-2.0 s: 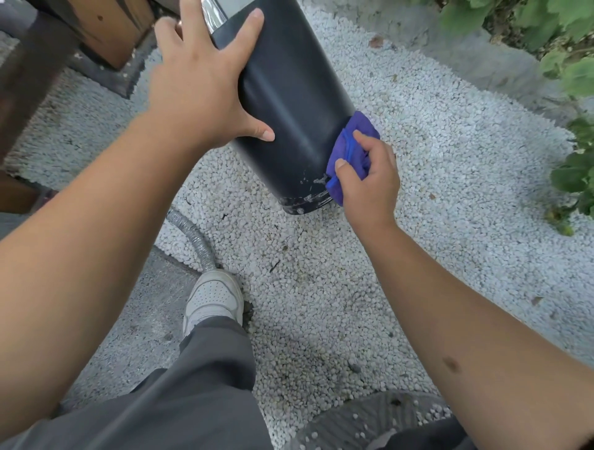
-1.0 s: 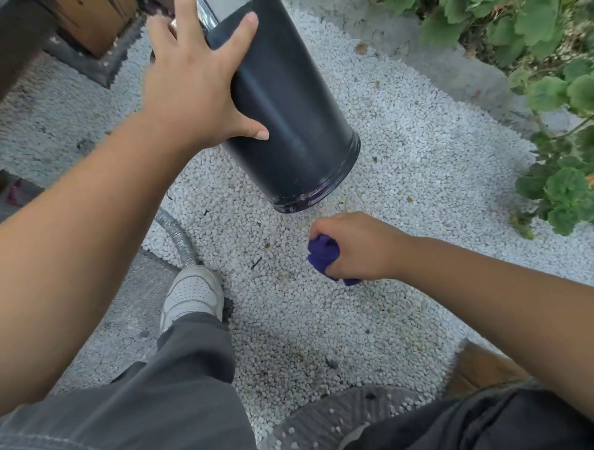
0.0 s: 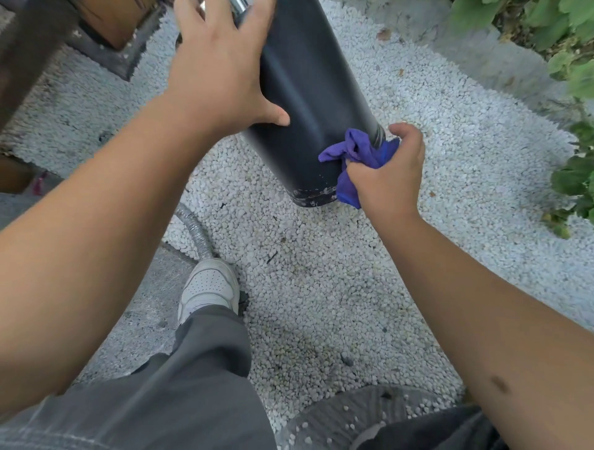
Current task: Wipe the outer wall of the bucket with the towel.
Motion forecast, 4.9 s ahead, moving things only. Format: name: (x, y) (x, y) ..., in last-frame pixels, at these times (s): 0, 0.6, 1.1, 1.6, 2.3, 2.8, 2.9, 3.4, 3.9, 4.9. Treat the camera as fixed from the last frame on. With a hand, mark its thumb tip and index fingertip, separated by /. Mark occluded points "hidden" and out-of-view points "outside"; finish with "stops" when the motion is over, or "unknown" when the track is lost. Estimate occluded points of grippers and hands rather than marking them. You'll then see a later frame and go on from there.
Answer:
black bucket with silver rim: (293, 84) (299, 85) (313, 105) (311, 117) (316, 110) (320, 110) (321, 103) (317, 113) (347, 114) (325, 103)
purple towel: (358, 163) (401, 132) (413, 120) (419, 107) (395, 152) (354, 207) (356, 205) (424, 120) (430, 157) (415, 150)
left hand: (281, 118)/(254, 0) (278, 91)/outside (273, 152)/(270, 23) (282, 147)/(258, 29) (297, 128)/(281, 6) (305, 117)/(286, 3) (305, 113)/outside (282, 84)/(276, 30) (325, 74)/outside (267, 97)/(240, 82)
right hand: (350, 163)/(384, 135) (396, 121)/(412, 109) (404, 111)/(410, 103) (409, 105)/(414, 92) (398, 165)/(400, 136) (350, 239)/(348, 200) (355, 236)/(352, 195) (406, 133)/(419, 112) (413, 163)/(427, 148) (404, 154)/(420, 135)

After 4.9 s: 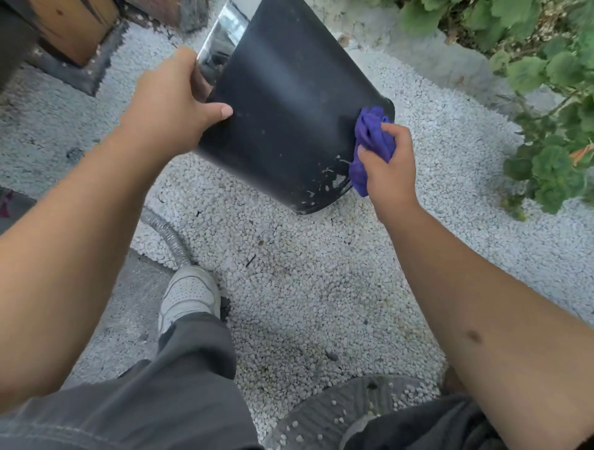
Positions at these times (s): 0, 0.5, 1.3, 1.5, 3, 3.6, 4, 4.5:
black bucket with silver rim: (283, 108) (272, 120) (288, 118) (289, 122) (278, 125) (278, 121) (276, 119) (264, 106)
purple towel: (371, 147) (349, 150) (317, 212) (337, 181) (354, 169) (322, 195) (316, 249) (357, 201)
left hand: (227, 105)/(199, 92) (232, 131)/(190, 103) (251, 127)/(211, 88) (249, 125)/(207, 84) (243, 167)/(227, 46) (234, 141)/(213, 24) (238, 132)/(193, 28) (210, 79)/(200, 23)
right hand: (362, 151)/(374, 133) (341, 162)/(343, 137) (321, 238)/(302, 210) (343, 194)/(345, 164) (346, 178)/(353, 157) (300, 219)/(317, 184) (316, 250)/(332, 224) (351, 162)/(347, 168)

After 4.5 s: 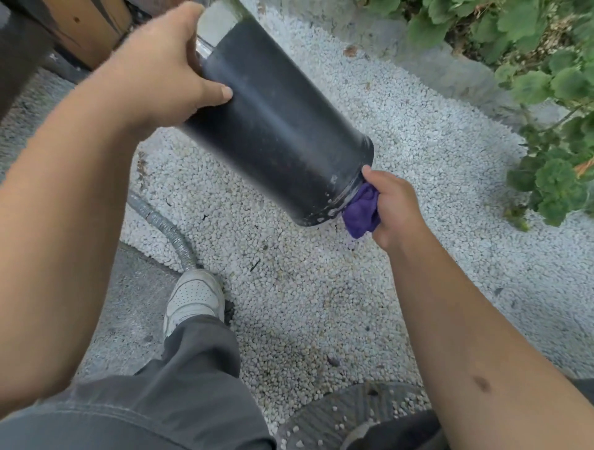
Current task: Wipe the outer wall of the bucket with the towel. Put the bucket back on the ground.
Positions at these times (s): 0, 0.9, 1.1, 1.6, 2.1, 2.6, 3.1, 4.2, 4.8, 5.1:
black bucket with silver rim: (274, 119) (270, 127) (281, 126) (279, 124) (280, 127) (295, 122) (303, 120) (366, 135) (355, 123) (326, 59)
purple towel: (362, 211) (357, 141) (352, 149) (327, 175) (311, 198) (312, 219) (321, 222) (468, 181) (439, 181) (415, 104)
left hand: (223, 93)/(215, 40) (256, 106)/(234, 32) (272, 103)/(250, 34) (275, 97)/(259, 41) (272, 85)/(242, 50) (291, 100)/(261, 24) (290, 113)/(254, 34) (394, 147)/(402, 98) (269, 128)/(278, 122) (240, 62)/(238, 59)
right hand: (356, 173)/(353, 179) (349, 156)/(343, 124) (347, 173)/(341, 132) (324, 197)/(323, 170) (320, 209)/(304, 214) (321, 237)/(306, 237) (331, 238)/(318, 238) (427, 129)/(446, 138) (442, 149)/(441, 126) (413, 68)/(422, 45)

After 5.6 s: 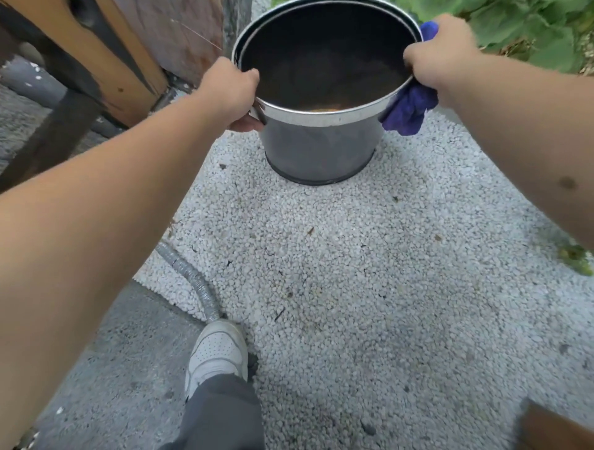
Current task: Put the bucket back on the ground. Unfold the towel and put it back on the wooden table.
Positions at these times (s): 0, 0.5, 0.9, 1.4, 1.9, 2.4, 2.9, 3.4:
purple towel: (411, 100) (410, 148) (381, 194) (355, 195) (376, 210) hidden hidden hidden
left hand: (254, 77)/(248, 93) (341, 150)/(334, 141) (365, 188)/(371, 176) (348, 181)/(369, 142) (359, 199)/(340, 168) unknown
right hand: (410, 54)/(417, 47) (426, 112)/(417, 97) (421, 150)/(417, 158) (370, 225)/(355, 174) (415, 227)/(401, 180) unknown

